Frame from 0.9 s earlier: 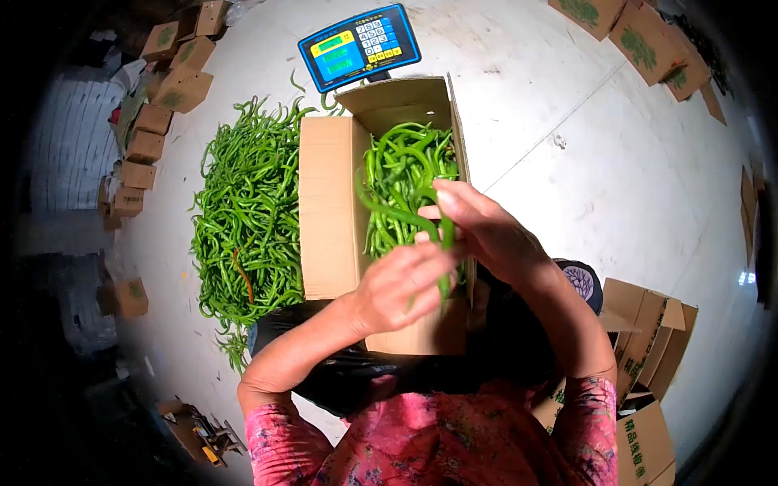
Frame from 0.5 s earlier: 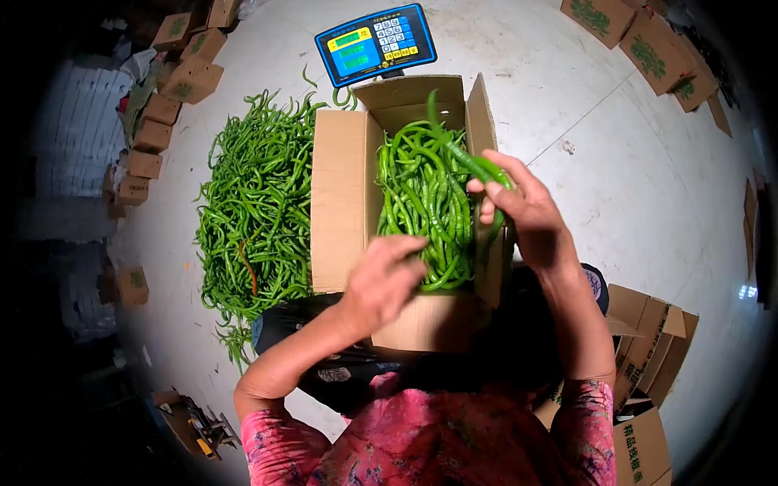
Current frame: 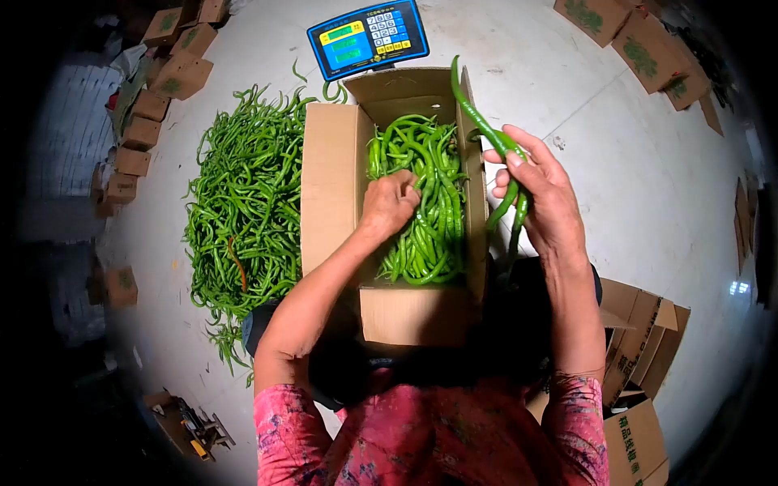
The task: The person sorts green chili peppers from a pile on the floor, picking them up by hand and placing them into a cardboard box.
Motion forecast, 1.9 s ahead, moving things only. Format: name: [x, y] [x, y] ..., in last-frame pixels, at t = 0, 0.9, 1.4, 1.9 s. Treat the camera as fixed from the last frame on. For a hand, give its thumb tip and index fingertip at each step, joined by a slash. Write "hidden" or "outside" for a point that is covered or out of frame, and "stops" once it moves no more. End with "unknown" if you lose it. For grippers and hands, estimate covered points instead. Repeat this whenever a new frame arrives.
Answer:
bunch of long green chili peppers: [509, 156] [530, 149] stops
green chili pepper: hidden [443, 153] [443, 129] [435, 127]
left hand: [413, 189]/[411, 186] [444, 138]/[427, 131] [440, 140]/[437, 142] [436, 135]/[438, 132]
right hand: [511, 155]/[503, 131] [534, 146]/[524, 123] [539, 143]/[526, 123] [541, 145]/[525, 123]

